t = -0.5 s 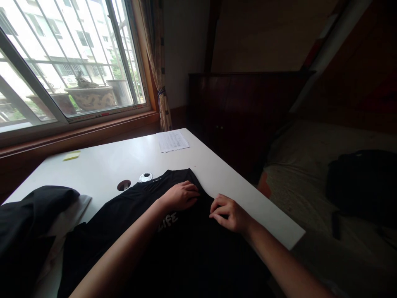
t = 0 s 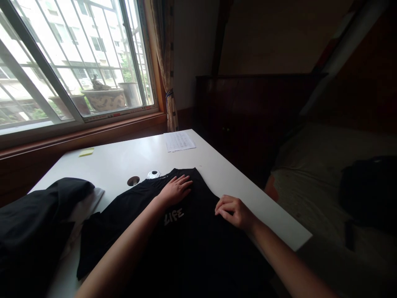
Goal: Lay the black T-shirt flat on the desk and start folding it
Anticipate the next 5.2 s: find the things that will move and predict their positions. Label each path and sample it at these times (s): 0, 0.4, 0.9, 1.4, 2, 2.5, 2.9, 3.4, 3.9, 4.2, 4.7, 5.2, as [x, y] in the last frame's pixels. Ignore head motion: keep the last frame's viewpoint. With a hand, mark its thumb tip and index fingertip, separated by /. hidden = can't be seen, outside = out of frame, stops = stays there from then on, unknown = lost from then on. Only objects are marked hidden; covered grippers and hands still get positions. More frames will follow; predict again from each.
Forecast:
black T-shirt with white lettering: [177, 238] [171, 241] [174, 242] [171, 246] [165, 251] [169, 248] [166, 248] [161, 248] [166, 245] [167, 245] [167, 247] [165, 250]
left hand: [190, 191]/[194, 183] [141, 218]/[148, 205] [93, 224]/[93, 211] [81, 227]/[80, 211] [80, 227]/[70, 207] [82, 237]/[62, 215] [72, 232]/[60, 213] [120, 271]/[133, 255] [100, 279]/[108, 245] [104, 272]/[109, 247] [100, 260]/[105, 249] [98, 256]/[102, 249]
right hand: [220, 212]/[218, 219] [218, 211]/[218, 217] [192, 213]/[196, 221] [130, 229]/[137, 232] [108, 261]/[95, 261] [131, 216]/[126, 220] [130, 222]/[124, 223] [131, 209]/[131, 198] [139, 202]/[139, 190] [140, 201]/[142, 189] [138, 206]/[140, 191] [129, 222]/[133, 195]

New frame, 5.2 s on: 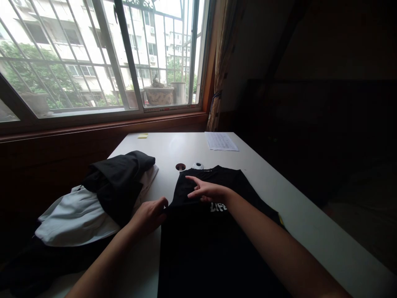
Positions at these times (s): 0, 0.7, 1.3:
left hand: [162, 214]/[165, 210] [162, 222]/[171, 219] [162, 221]/[166, 222]
right hand: [190, 196]/[187, 177] [191, 183]/[191, 173] [177, 175]/[176, 166]

